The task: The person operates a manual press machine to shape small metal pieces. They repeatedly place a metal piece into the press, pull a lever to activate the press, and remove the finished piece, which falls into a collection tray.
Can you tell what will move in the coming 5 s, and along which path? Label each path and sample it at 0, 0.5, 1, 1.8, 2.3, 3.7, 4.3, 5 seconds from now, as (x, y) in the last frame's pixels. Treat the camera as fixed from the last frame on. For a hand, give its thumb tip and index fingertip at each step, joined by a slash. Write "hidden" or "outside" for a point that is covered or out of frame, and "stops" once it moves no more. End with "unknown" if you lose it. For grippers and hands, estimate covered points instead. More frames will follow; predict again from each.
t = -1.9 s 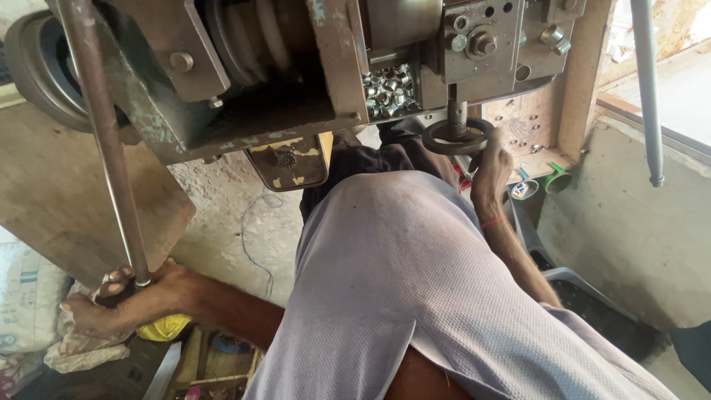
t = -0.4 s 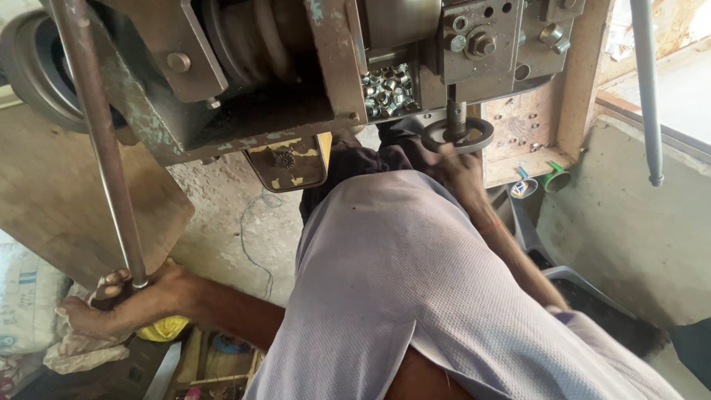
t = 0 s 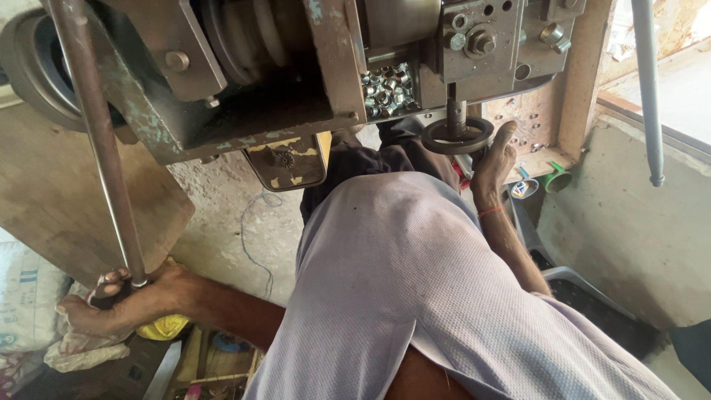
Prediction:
left hand: (67, 309)/(88, 292) (70, 302)/(77, 289) (86, 308)/(87, 287) (66, 308)/(70, 289) (65, 309)/(81, 290) (63, 308)/(81, 296) (74, 305)/(82, 292) (67, 305)/(71, 285)
right hand: (512, 122)/(474, 140) (436, 139)/(436, 139) (443, 139)/(430, 137) (480, 140)/(454, 151) (499, 134)/(471, 156) (429, 150)/(430, 141) (521, 124)/(477, 139) (450, 166)/(445, 164)

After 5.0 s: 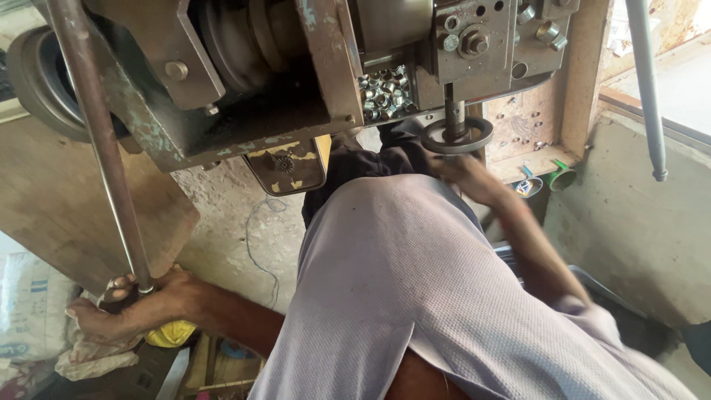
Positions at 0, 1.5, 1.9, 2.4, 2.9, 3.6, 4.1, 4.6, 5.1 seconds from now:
long steel lever: (106, 144) (112, 153) (111, 151) (116, 151) (109, 147) (106, 146) (99, 140) (85, 136) (96, 137)
left hand: (75, 311)/(78, 292) (77, 317)/(86, 296) (67, 324)/(98, 301) (86, 324)/(93, 292) (66, 329)/(84, 297) (67, 330)/(80, 297) (66, 328)/(76, 299) (58, 336)/(87, 308) (55, 333)/(69, 298)
right hand: (450, 166)/(445, 164) (524, 127)/(491, 152) (423, 143)/(422, 143) (440, 138)/(432, 129) (459, 139)/(454, 134) (515, 122)/(477, 144) (456, 140)/(458, 130) (443, 137)/(434, 132) (426, 146)/(428, 148)

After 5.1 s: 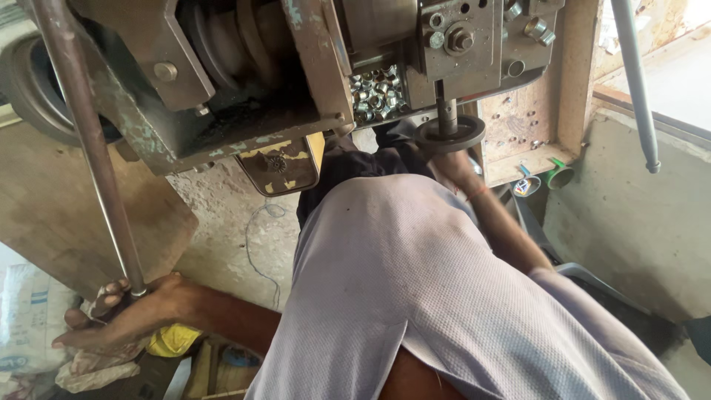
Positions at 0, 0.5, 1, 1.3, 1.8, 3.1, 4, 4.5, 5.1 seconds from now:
long steel lever: (96, 148) (103, 153) (106, 160) (105, 158) (105, 152) (109, 156) (108, 154) (102, 153) (110, 152)
left hand: (59, 341)/(73, 306) (69, 338)/(83, 306) (73, 343)/(72, 314) (67, 336)/(87, 305) (64, 337)/(83, 304) (70, 338)/(89, 302) (61, 340)/(86, 303) (64, 342)/(83, 304) (70, 335)/(89, 299)
right hand: (422, 146)/(424, 148) (504, 121)/(466, 136) (417, 150)/(409, 144) (449, 155)/(446, 158) (431, 152)/(422, 147) (420, 142)/(419, 149) (431, 149)/(427, 145) (464, 133)/(443, 149) (449, 139)/(441, 151)

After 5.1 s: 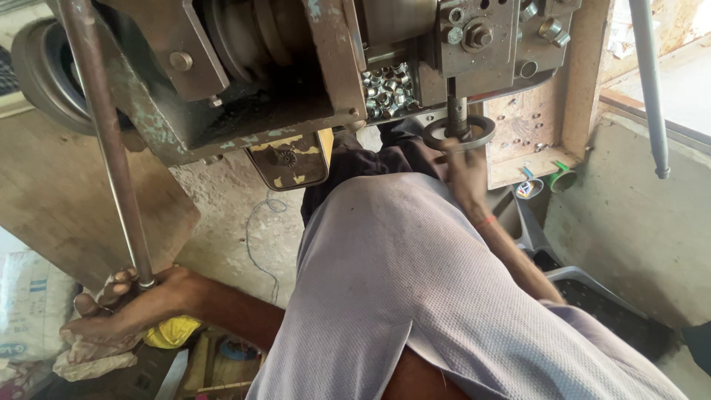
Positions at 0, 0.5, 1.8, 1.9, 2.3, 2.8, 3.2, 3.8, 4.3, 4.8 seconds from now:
right hand: (454, 139)/(445, 151) (430, 158)/(429, 162) (517, 119)/(473, 135) (517, 125)/(474, 139) (448, 135)/(447, 131) (444, 134)/(439, 128) (461, 138)/(458, 129) (513, 119)/(471, 129) (426, 141)/(426, 139) (441, 144)/(438, 137)

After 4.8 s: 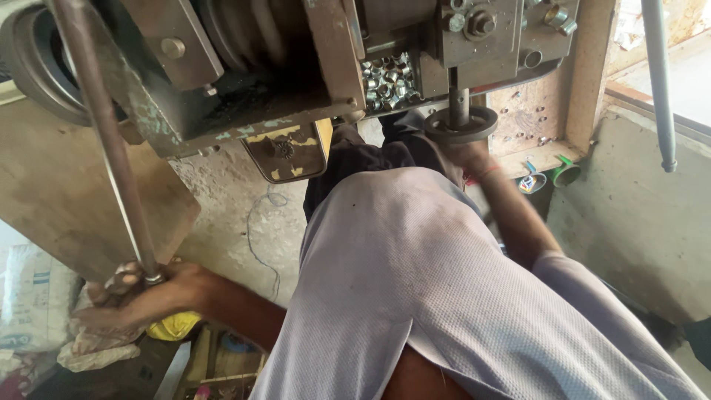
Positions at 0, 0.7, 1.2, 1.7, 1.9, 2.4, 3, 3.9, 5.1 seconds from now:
right hand: (446, 139)/(443, 132) (434, 140)/(438, 134) (519, 112)/(479, 134) (431, 138)/(432, 132) (477, 140)/(471, 130) (444, 140)/(440, 131) (458, 135)/(445, 143) (432, 139)/(437, 135) (439, 138)/(435, 138)

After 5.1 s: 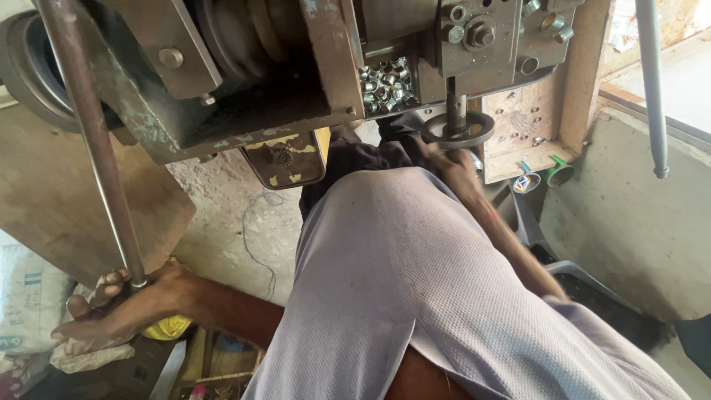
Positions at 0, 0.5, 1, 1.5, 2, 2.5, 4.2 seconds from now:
long steel lever: (98, 140) (97, 138) (100, 137) (103, 141) (103, 141) (113, 136) (206, 151)
left hand: (60, 326)/(83, 293) (59, 328)/(83, 294) (64, 326)/(82, 293) (75, 324)/(100, 290) (66, 328)/(90, 292) (100, 316)/(107, 284) (258, 221)/(229, 199)
right hand: (435, 141)/(431, 141) (521, 117)/(480, 139) (440, 134)/(441, 129) (438, 135)/(432, 129) (438, 153)/(433, 149) (429, 136)/(427, 128) outside

